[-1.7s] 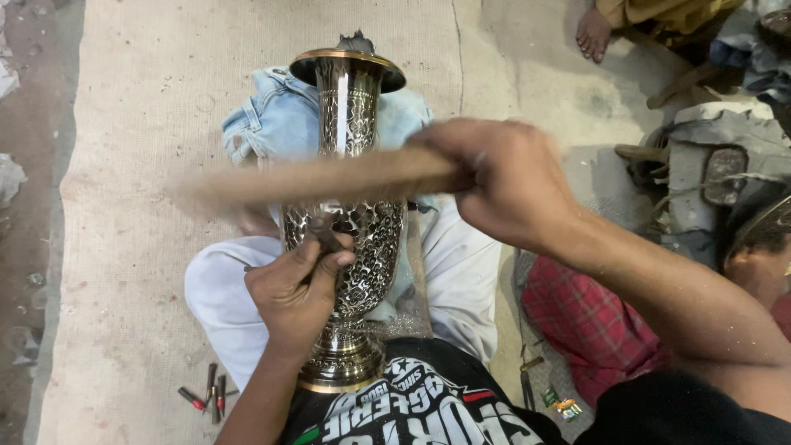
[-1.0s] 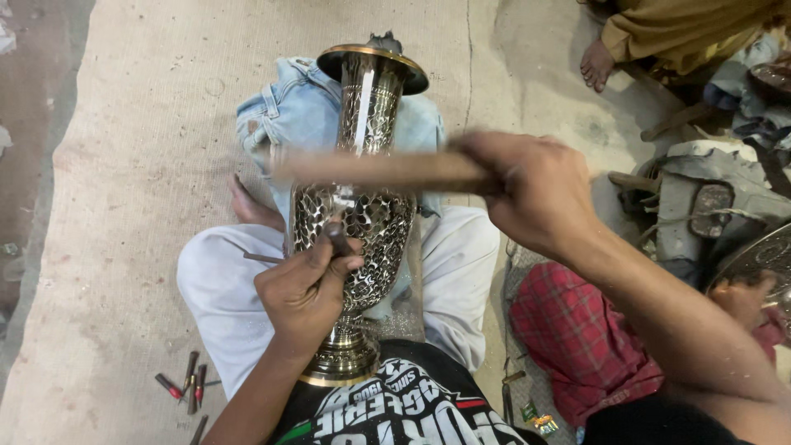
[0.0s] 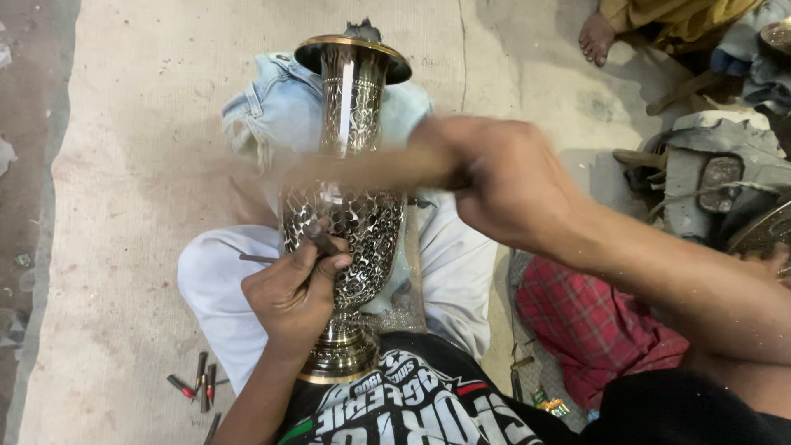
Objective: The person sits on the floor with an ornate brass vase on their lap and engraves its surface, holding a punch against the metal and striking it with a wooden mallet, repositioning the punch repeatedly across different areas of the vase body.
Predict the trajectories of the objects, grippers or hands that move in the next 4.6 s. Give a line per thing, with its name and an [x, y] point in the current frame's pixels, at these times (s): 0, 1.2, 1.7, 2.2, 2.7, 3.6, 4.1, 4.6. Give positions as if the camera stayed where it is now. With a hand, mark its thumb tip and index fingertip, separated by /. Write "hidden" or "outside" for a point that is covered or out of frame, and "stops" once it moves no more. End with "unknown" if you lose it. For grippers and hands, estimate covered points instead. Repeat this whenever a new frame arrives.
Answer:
flat wooden mallet: [365, 169] [368, 173] [397, 114] [419, 170] [376, 184] [329, 177] [327, 174] [370, 76]
dark steel punch: [323, 240] [329, 235] [342, 220] [340, 235] [313, 252] [288, 252] [278, 254] [286, 243]
left hand: [335, 249]/[328, 234] [340, 248]/[338, 231] [345, 238]/[339, 211] [348, 246]/[339, 222] [333, 255]/[325, 248] [317, 256]/[309, 239] [311, 260]/[301, 243] [315, 257]/[293, 223]
right hand: [442, 178]/[423, 147] [475, 178]/[428, 153] [456, 172]/[429, 148] [476, 163]/[439, 141] [425, 176]/[388, 155] [427, 187]/[388, 151] [420, 189]/[395, 167] [409, 175]/[381, 120]

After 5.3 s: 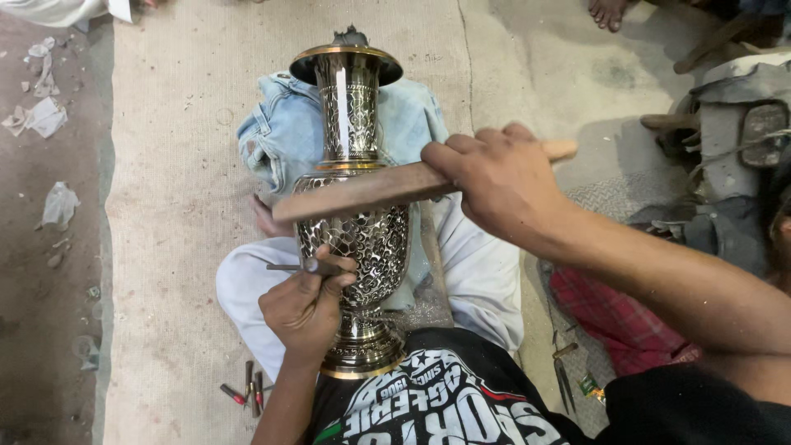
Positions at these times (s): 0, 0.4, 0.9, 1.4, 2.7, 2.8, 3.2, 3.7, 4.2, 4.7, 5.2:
flat wooden mallet: [414, 182] [309, 203] [342, 227] [406, 224] [418, 226] [399, 199] [402, 210] [440, 194] [399, 187] [389, 242] [395, 239]
dark steel punch: [326, 268] [326, 268] [326, 275] hidden hidden [342, 261] [354, 258] [354, 269] [359, 269] hidden hidden
left hand: [343, 270]/[325, 246] [338, 267]/[330, 252] [339, 272]/[332, 258] [338, 271]/[336, 260] [344, 269]/[349, 264] [349, 265]/[346, 252] [355, 262]/[344, 239] [363, 276]/[349, 258] [351, 276]/[353, 262] [362, 274]/[352, 264] [352, 279]/[361, 269]
right hand: [456, 169]/[432, 156] [441, 187]/[380, 168] [436, 204]/[395, 174] [459, 209]/[402, 185] [480, 208]/[444, 191] [461, 198]/[437, 179] [456, 196]/[433, 179] [508, 196]/[466, 167] [446, 203]/[410, 189] [461, 207]/[409, 197] [464, 214]/[422, 204]

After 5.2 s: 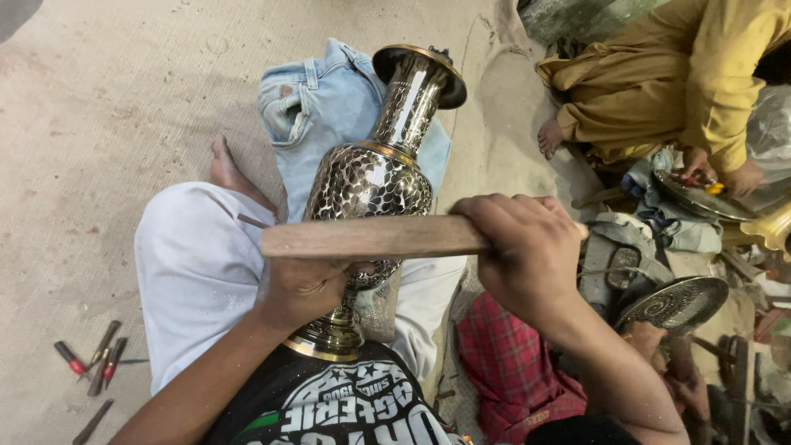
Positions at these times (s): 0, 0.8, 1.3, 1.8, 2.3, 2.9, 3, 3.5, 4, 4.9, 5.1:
flat wooden mallet: [418, 236] [413, 266] [554, 200] [412, 208] [452, 264] [426, 267] [414, 268] [382, 277] [383, 284] [404, 297] [415, 278]
dark steel punch: hidden hidden [332, 249] [333, 257] [238, 219] [327, 287] [328, 288] hidden hidden hidden hidden
left hand: [342, 260]/[369, 252] [309, 272]/[317, 258] [333, 251]/[348, 243] [322, 258]/[347, 243] [265, 246]/[248, 206] [329, 279]/[344, 278] [327, 276]/[346, 278] [301, 281]/[322, 290] [291, 280]/[289, 270] [303, 270]/[311, 269] [329, 268]/[337, 270]
right hand: [485, 238]/[462, 216] [478, 274]/[464, 252] [486, 209]/[507, 181] [499, 239]/[491, 220] [411, 310]/[428, 301] [427, 302]/[445, 287] [451, 293]/[448, 280] [461, 307]/[464, 281] [453, 309]/[455, 291] [473, 314]/[456, 278] [493, 305]/[478, 288]

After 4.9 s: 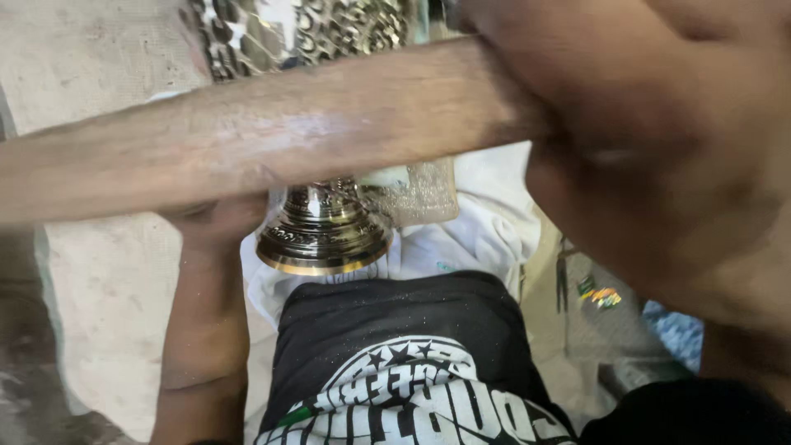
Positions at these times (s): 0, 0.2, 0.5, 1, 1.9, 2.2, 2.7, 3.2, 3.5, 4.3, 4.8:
flat wooden mallet: [365, 114] [411, 71] [445, 34] [462, 94] [382, 139] [353, 135] [356, 136] [412, 137] [406, 124] [438, 76] [447, 33]
dark steel punch: hidden hidden [325, 117] [362, 150] hidden hidden hidden hidden hidden [360, 132] [360, 121]
left hand: [258, 126]/[252, 119] [283, 109]/[281, 107] [327, 119]/[321, 106] [362, 151]/[360, 144] [341, 156]/[350, 152] [334, 161]/[344, 145] [332, 159]/[341, 157] [337, 150]/[347, 141] [340, 151]/[358, 147] [343, 140]/[352, 131] [353, 131]/[352, 120]
right hand: [547, 105]/[474, 21] [612, 69]/[556, 35] [526, 56]/[503, 31] [433, 130]/[425, 122] [438, 121]/[414, 107] [444, 114]/[420, 108] [452, 119]/[431, 113] [461, 130]/[443, 121] [466, 123]/[452, 113] [479, 81]/[466, 73] [459, 91]/[466, 66]

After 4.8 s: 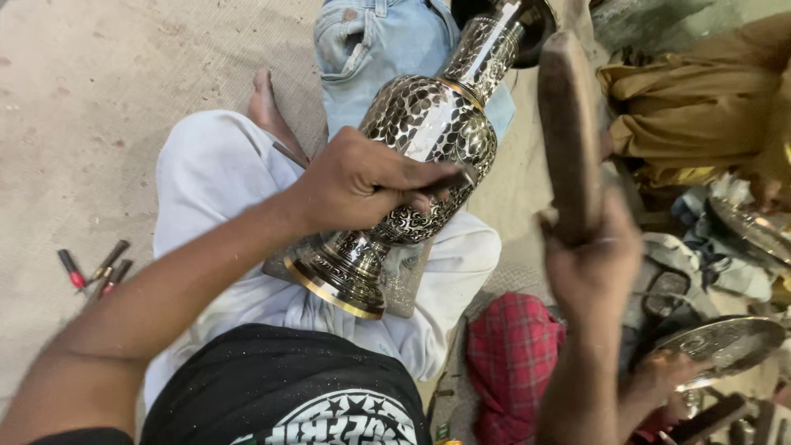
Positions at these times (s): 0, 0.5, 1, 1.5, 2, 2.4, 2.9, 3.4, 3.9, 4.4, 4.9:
flat wooden mallet: [572, 155] [661, 197] [478, 223] [473, 193] [484, 250] [496, 250] [539, 236] [600, 214] [530, 212] [522, 209] [585, 233]
dark steel punch: [450, 182] [447, 195] [405, 199] [366, 203] [391, 203] [412, 204] [437, 204] [453, 193] [460, 191] [451, 195] [423, 199]
left hand: [417, 190]/[456, 173] [410, 209]/[451, 186] [381, 198]/[408, 191] [362, 199]/[382, 202] [346, 200]/[364, 185] [364, 202]/[401, 213] [404, 215]/[443, 198] [413, 199]/[456, 187] [408, 189]/[463, 187] [405, 193]/[449, 192] [384, 192]/[430, 196]
right hand: [547, 216]/[573, 195] [538, 228]/[565, 202] [525, 258]/[529, 234] [523, 267]/[526, 242] [530, 276]/[537, 249] [538, 263]/[550, 247] [543, 252]/[553, 240] [560, 238]/[576, 222] [524, 248]/[538, 234] [531, 241]/[543, 220] [523, 249]/[535, 230]

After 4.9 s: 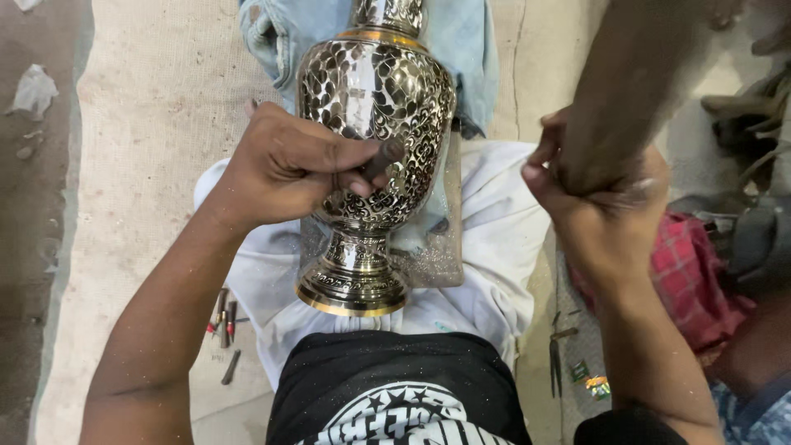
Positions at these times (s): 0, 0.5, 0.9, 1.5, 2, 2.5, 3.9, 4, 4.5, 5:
flat wooden mallet: [624, 99] [488, 157] [510, 159] [580, 129] [679, 118] [504, 122] [480, 130] [589, 114] [515, 130] [498, 107]
dark steel punch: [382, 159] [370, 168] [373, 163] [375, 157] [387, 147] [393, 137] [383, 147] [388, 140] [389, 138] [399, 132]
left hand: [341, 171]/[379, 156] [336, 167]/[366, 167] [334, 168]/[375, 157] [328, 164]/[372, 154] [366, 166]/[391, 141] [375, 154]/[399, 130] [369, 156]/[385, 148] [369, 159]/[388, 140] [370, 154]/[389, 140] [380, 147]/[400, 131]
right hand: [541, 161]/[541, 132] [559, 176]/[553, 168] [548, 170]/[558, 154] [549, 176]/[560, 164] [558, 155]/[594, 121] [546, 164]/[546, 141] [545, 157]/[540, 148] [542, 156]/[547, 140] [536, 153]/[553, 120] [555, 146]/[552, 125]

